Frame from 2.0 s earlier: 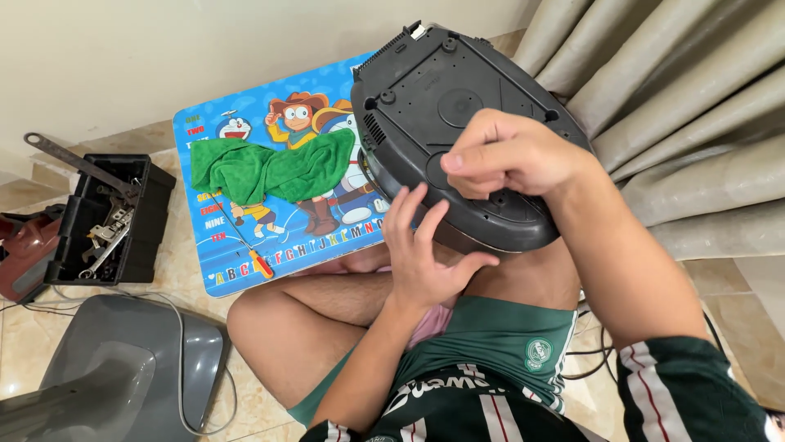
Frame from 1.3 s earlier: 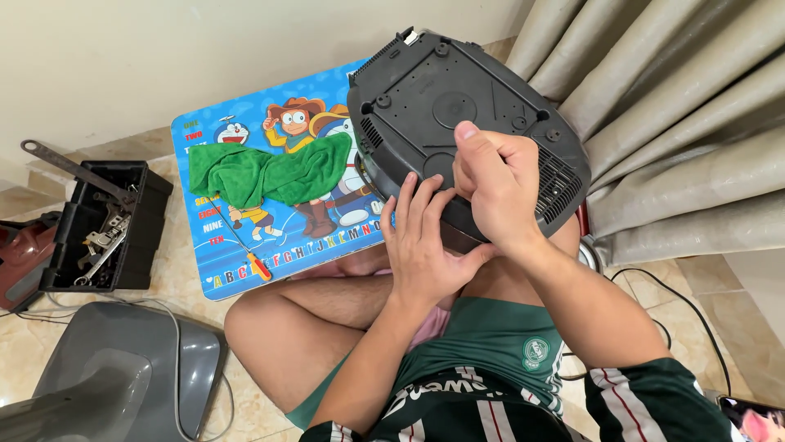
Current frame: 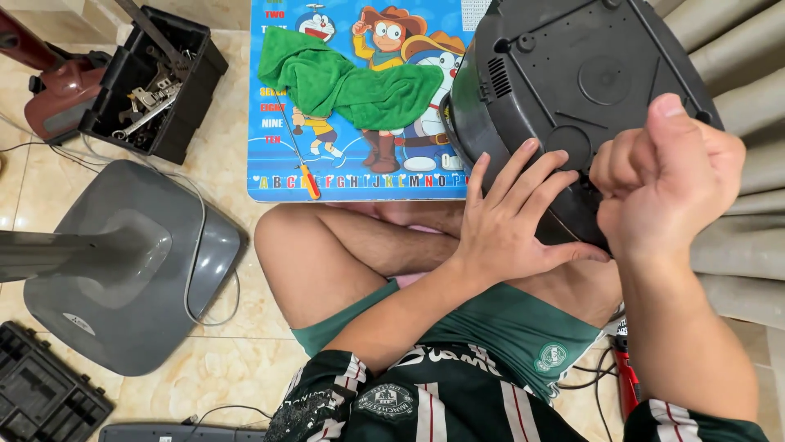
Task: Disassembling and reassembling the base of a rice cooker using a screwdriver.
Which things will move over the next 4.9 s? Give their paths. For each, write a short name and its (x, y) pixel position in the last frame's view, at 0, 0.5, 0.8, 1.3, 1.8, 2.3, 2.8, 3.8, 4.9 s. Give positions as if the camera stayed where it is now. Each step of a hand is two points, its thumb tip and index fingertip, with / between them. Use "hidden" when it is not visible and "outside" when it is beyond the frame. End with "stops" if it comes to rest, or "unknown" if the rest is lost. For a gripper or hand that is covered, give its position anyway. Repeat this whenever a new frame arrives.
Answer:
silver and black rice cooker: (583, 104) (610, 129) (630, 138) (599, 137) (596, 136) (571, 153) (573, 164) (580, 155) (584, 175)
black-handled screwdriver: hidden (640, 186) outside (593, 284) (556, 269) (609, 274) (709, 283) (619, 281) (569, 299)
left hand: (603, 248)/(572, 172) (603, 262)/(572, 181) (588, 252)/(565, 183) (526, 67)/(478, 23) (528, 85)/(479, 27) (466, 113)/(438, 69) (446, 124)/(465, 116) (473, 130)/(475, 105) (556, 230)/(521, 160)
right hand: (677, 108)/(669, 180) (763, 120)/(770, 188) outside (691, 237)/(625, 242) (664, 247)/(605, 222) (650, 270)/(620, 240) (596, 289)/(752, 180) (549, 297)/(674, 219) (633, 238)/(593, 244)

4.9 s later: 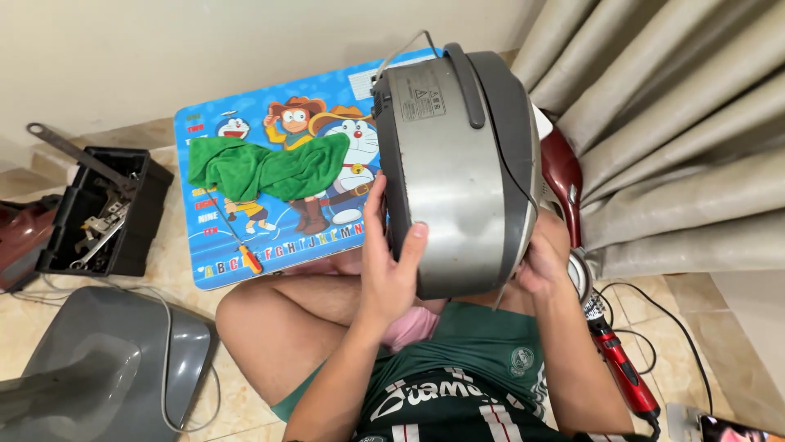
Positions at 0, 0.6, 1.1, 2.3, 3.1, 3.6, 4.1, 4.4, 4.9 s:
silver and black rice cooker: (456, 172) (367, 164) (374, 157) (388, 161) stops
black-handled screwdriver: (507, 285) (479, 249) (471, 240) (524, 262) (540, 271) (514, 289) (477, 288) (477, 279) (470, 284)
left hand: (420, 223)/(382, 174) (277, 225)/(274, 188) (304, 221)/(305, 197) (227, 240)/(224, 228) (220, 242)/(225, 240) (320, 290)/(314, 308) (408, 311)/(398, 313) (420, 311)/(412, 308) (431, 325)/(431, 313)
right hand: (539, 214)/(511, 229) (444, 226)/(469, 185) (446, 215)/(461, 190) (510, 226)/(511, 217) (527, 239)/(528, 240) (556, 239)/(511, 262) (485, 268)/(488, 270) (489, 268)/(492, 249) (474, 275)/(474, 255)

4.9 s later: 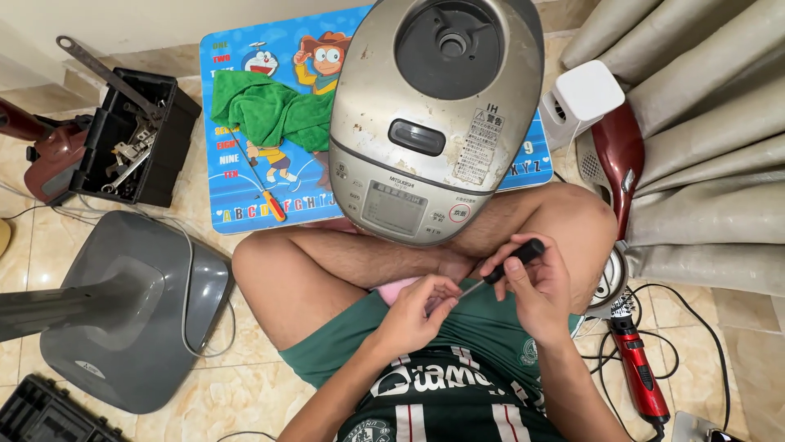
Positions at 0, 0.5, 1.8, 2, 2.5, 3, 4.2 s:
black-handled screwdriver: (503, 268) (505, 270) (572, 227) (592, 149) outside outside outside
small metal screw: (456, 298) (461, 302) (485, 259) hidden hidden hidden hidden
left hand: (453, 303)/(455, 291) (461, 309)/(464, 293) (472, 265)/(461, 258) (471, 183)/(478, 176) (441, 34)/outside (429, 31)/outside (436, 19)/outside
right hand: (509, 258)/(512, 237) (510, 261)/(511, 241) (571, 236)/(616, 173) (587, 128)/(691, 59) outside outside outside

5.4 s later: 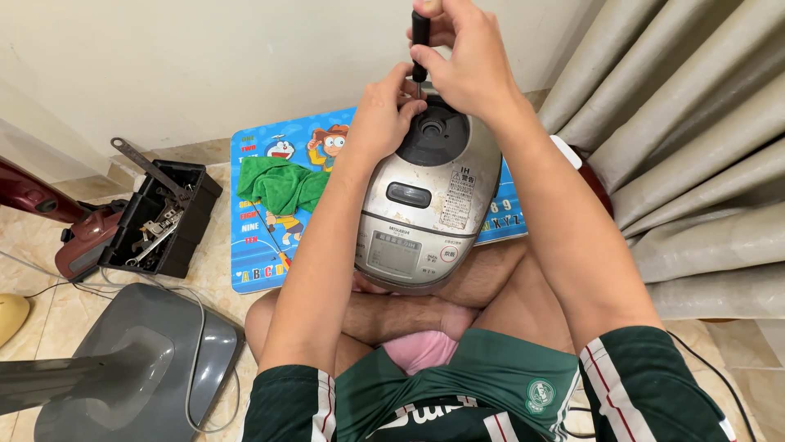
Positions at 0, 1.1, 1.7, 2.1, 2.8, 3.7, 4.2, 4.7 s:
black-handled screwdriver: (420, 52) (421, 48) (411, 51) (414, 47) (415, 50) (411, 69) (421, 72) (447, 52)
left hand: (418, 105)/(419, 72) (419, 105)/(420, 72) (417, 103)/(417, 63) (417, 103)/(415, 63) (416, 104)/(416, 62) (268, 166)/(252, 151) (265, 254)/(260, 239) (258, 254)/(260, 238)
right hand: (419, 51)/(420, 11) (406, 46)/(420, 17) (415, 60)/(410, 20) (401, 50)/(410, 20) (411, 52)/(413, 18) (413, 56)/(420, 39) (432, 40)/(449, 24) (481, 35)/outside

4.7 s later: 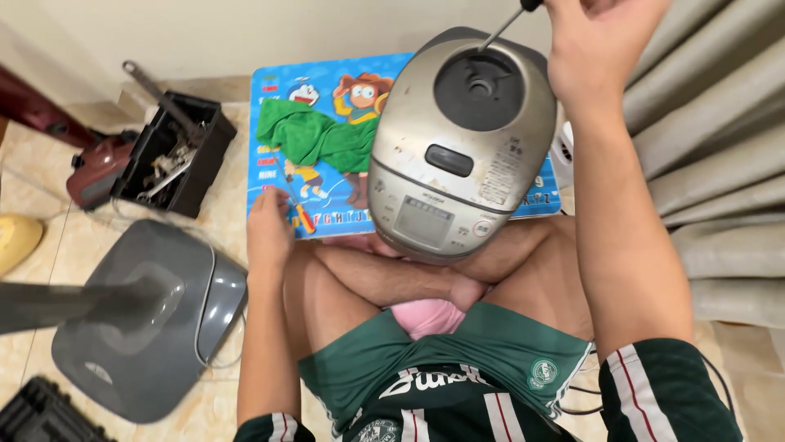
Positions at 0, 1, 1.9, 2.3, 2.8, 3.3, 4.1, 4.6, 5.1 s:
black-handled screwdriver: (518, 14) (666, 244) (598, 28) (549, 35) (531, 37) (525, 41) (533, 33) (528, 34) (528, 40)
small metal screw: hidden (506, 223) (515, 74) hidden hidden hidden hidden hidden hidden
left hand: (277, 216)/(280, 200) (494, 227)/(490, 215) (497, 85)/(508, 65) (484, 97)/(502, 73) (484, 96)/(499, 70) (485, 98)/(496, 68) (484, 96)/(498, 66) (482, 96)/(496, 62) (482, 96)/(496, 69)
right hand: outside (618, 207)/(733, 196) (581, 36)/outside (533, 51)/outside (517, 50)/outside (516, 55)/outside (517, 53)/outside (507, 54)/outside (512, 54)/outside

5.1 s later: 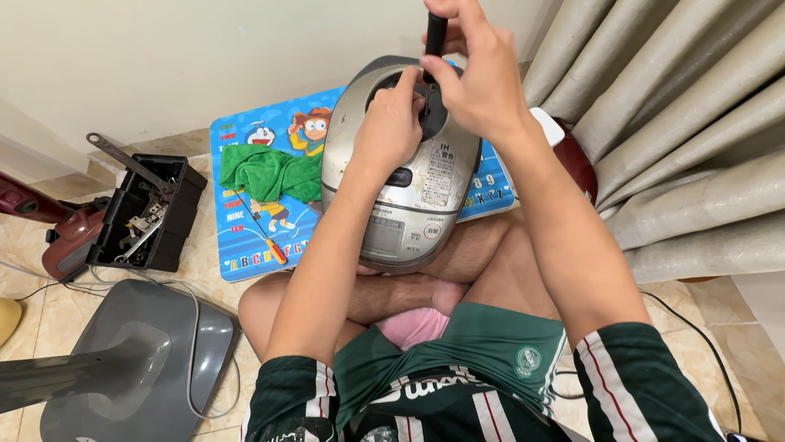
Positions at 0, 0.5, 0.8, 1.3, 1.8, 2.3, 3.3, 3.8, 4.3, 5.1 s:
right hand: (425, 63)/(431, 7) (423, 63)/(424, 7) (425, 62)/(434, 7) (426, 61)/(430, 7) (424, 64)/(422, 11) (434, 59)/(438, 6) (416, 58)/(430, 18) (414, 60)/(426, 28) (412, 59)/(430, 33) (416, 60)/(429, 20)

